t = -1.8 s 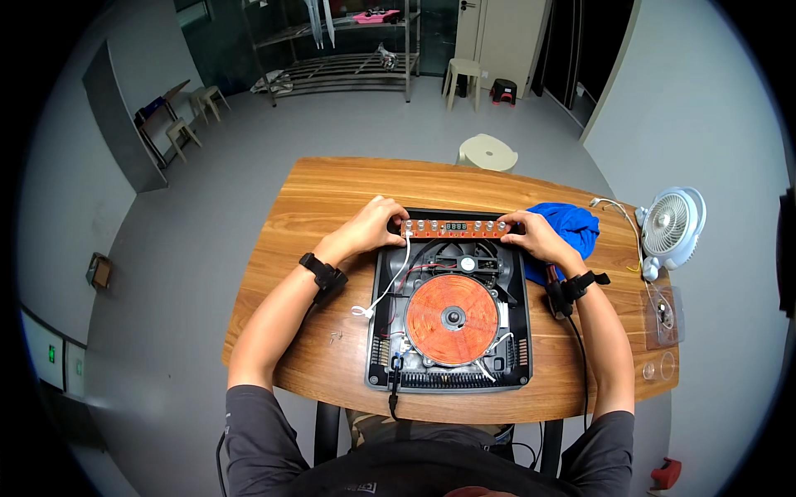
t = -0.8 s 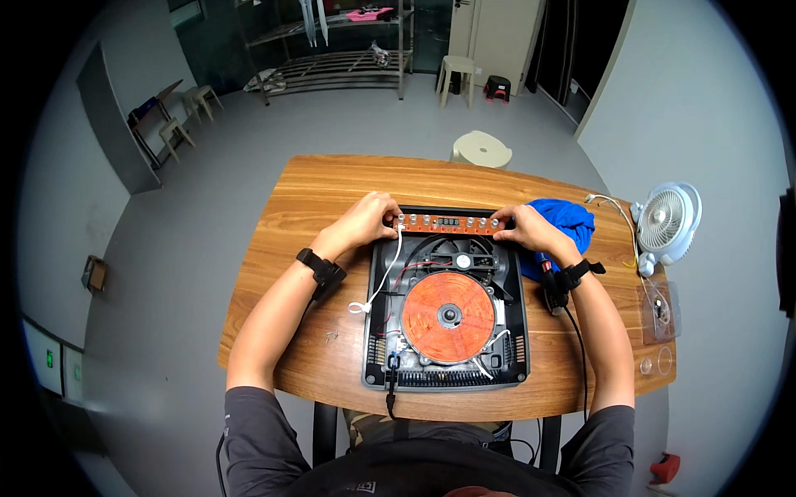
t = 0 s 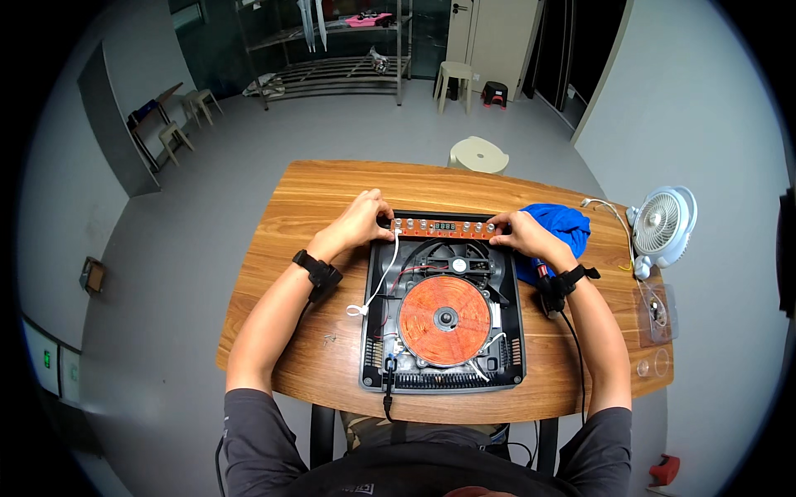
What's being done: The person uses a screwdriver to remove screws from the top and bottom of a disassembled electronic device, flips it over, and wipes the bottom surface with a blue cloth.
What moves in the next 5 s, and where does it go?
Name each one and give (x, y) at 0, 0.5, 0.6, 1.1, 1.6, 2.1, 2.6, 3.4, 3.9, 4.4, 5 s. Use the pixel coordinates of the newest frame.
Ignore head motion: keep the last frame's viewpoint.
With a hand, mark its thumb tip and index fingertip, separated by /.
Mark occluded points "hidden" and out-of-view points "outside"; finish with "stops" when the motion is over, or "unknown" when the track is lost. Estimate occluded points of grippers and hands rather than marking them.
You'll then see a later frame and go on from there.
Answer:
orange control circuit board: (445, 229) (447, 229) (448, 229) (452, 232) (461, 231) (463, 232) (466, 233) stops
red-handled screwdriver: (541, 268) (541, 268) (541, 268) (541, 268) (541, 268) (541, 268) (541, 268) (541, 268) (540, 269) (512, 263) (500, 270)
left hand: (390, 237)/(388, 216) (389, 239)/(387, 220) (388, 239)/(387, 220) (332, 222)/(335, 212) (340, 225)/(340, 223) (338, 224)/(338, 222) (335, 219)/(326, 224) (387, 231)/(392, 226) (426, 238)/(427, 231) (443, 240)/(445, 233) (442, 247)/(442, 241)
right hand: (492, 244)/(490, 224) (491, 243)/(488, 225) (491, 243)/(487, 225) (490, 244)/(486, 226) (488, 243)/(485, 225) (487, 242)/(483, 224) (485, 242)/(482, 221) (521, 243)/(526, 228) (534, 287)/(548, 273) (519, 279)/(515, 258) (506, 286)/(504, 264)

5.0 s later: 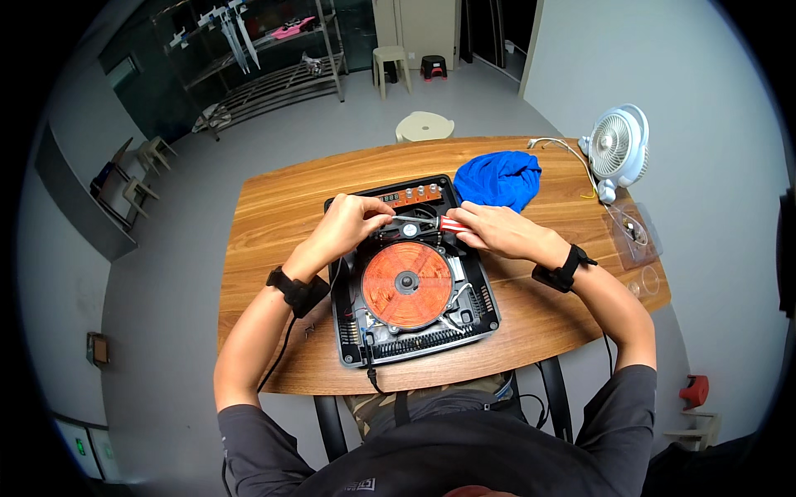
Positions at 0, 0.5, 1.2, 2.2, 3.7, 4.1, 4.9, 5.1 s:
red-handled screwdriver: (446, 224) (449, 224) (491, 181) (464, 166) (451, 161) (447, 162) stops
left hand: (388, 218)/(388, 213) (394, 231)/(400, 209) (397, 207)/(404, 192) (404, 195)/(402, 194) (406, 196)/(403, 194) (402, 201)/(400, 198) (394, 209)/(397, 201) (395, 209)/(397, 201)
right hand: (459, 239)/(453, 219) (470, 236)/(459, 216) (511, 184)/(508, 172) (476, 164)/(472, 151) (430, 132)/(450, 117) (432, 132)/(447, 123) (422, 140)/(427, 128) (429, 136)/(438, 127)

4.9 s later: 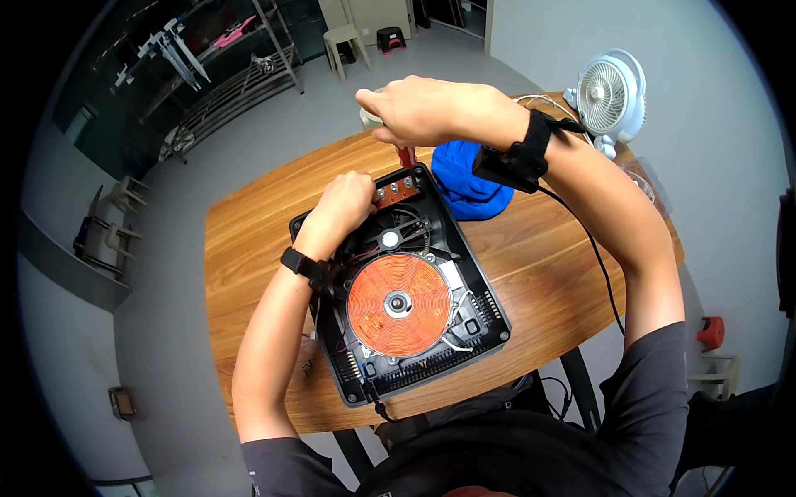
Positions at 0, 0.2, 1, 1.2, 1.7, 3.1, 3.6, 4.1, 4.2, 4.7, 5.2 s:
red-handled screwdriver: (407, 154) (414, 152) (414, 156) (407, 158) (411, 156) (411, 158) (411, 160) (416, 160) (420, 163) (418, 165) (413, 162)
right hand: (382, 129)/(386, 113) (389, 124)/(399, 109) (390, 130)/(388, 108) (385, 133)/(382, 112) (388, 131)/(394, 111) (403, 146)/(393, 121) (397, 149)/(408, 126) (402, 137)/(404, 117) (406, 135)/(405, 114) (401, 140)/(407, 119) (391, 145)/(403, 125)

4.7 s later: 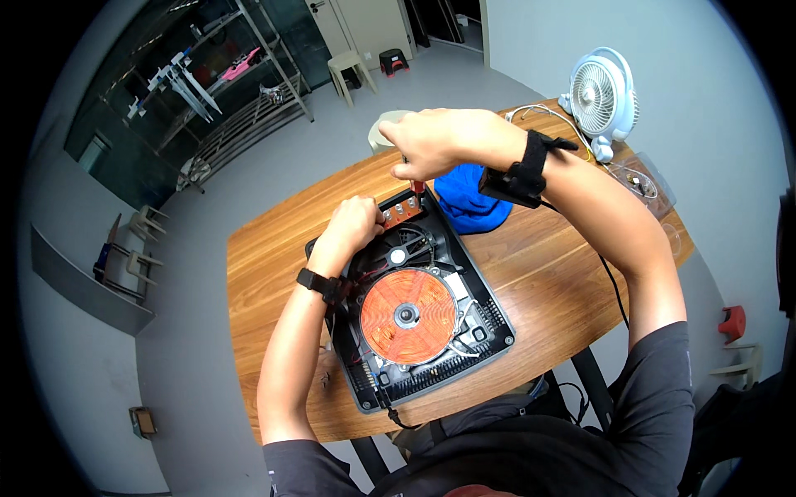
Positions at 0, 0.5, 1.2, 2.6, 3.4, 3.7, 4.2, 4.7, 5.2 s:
red-handled screwdriver: (418, 185) (413, 183) (410, 188) (412, 186) (412, 182) (386, 178) (369, 200) (368, 205) (371, 208)
right hand: (400, 163)/(404, 144) (391, 169)/(401, 150) (382, 176)/(393, 161) (385, 166)/(389, 151) (416, 180)/(413, 167) (389, 174)/(391, 152) (375, 193)/(372, 170) (372, 201)/(370, 176) (376, 204)/(372, 179)

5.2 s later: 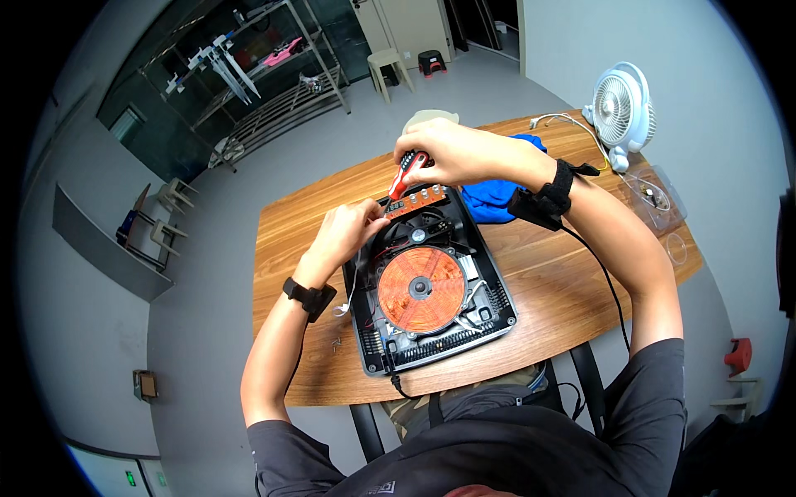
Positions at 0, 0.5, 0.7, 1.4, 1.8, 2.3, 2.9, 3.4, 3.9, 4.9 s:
red-handled screwdriver: (399, 186) (448, 146) (449, 146) (441, 155) (440, 155) (435, 156) (432, 155) stops
left hand: (387, 224)/(376, 216) (402, 223)/(408, 203) (417, 221)/(428, 198) (406, 223)/(426, 200) stops
right hand: (404, 182)/(402, 162) (449, 142)/(449, 122) (451, 141)/(449, 126) (441, 147)/(437, 135) (441, 144)/(438, 137) (431, 149)/(428, 137) (417, 138)/(433, 143) (408, 131)/(411, 130) (408, 131)/(417, 134) (412, 129)/(418, 135)

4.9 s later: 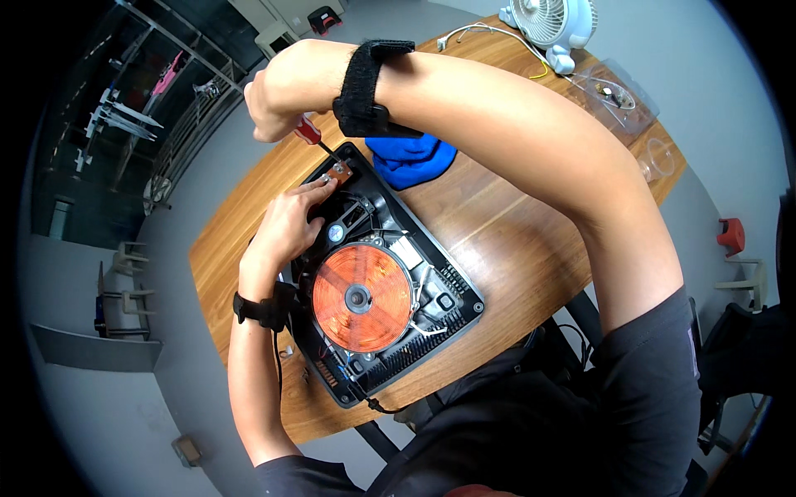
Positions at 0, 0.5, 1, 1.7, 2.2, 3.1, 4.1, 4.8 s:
right hand: (273, 114)/(288, 116) (263, 132)/(273, 112) (281, 123)/(292, 117) (278, 125)/(287, 110) (278, 128)/(295, 126) (280, 124)/(285, 117) (289, 121)/(293, 120) (303, 124)/(304, 120)

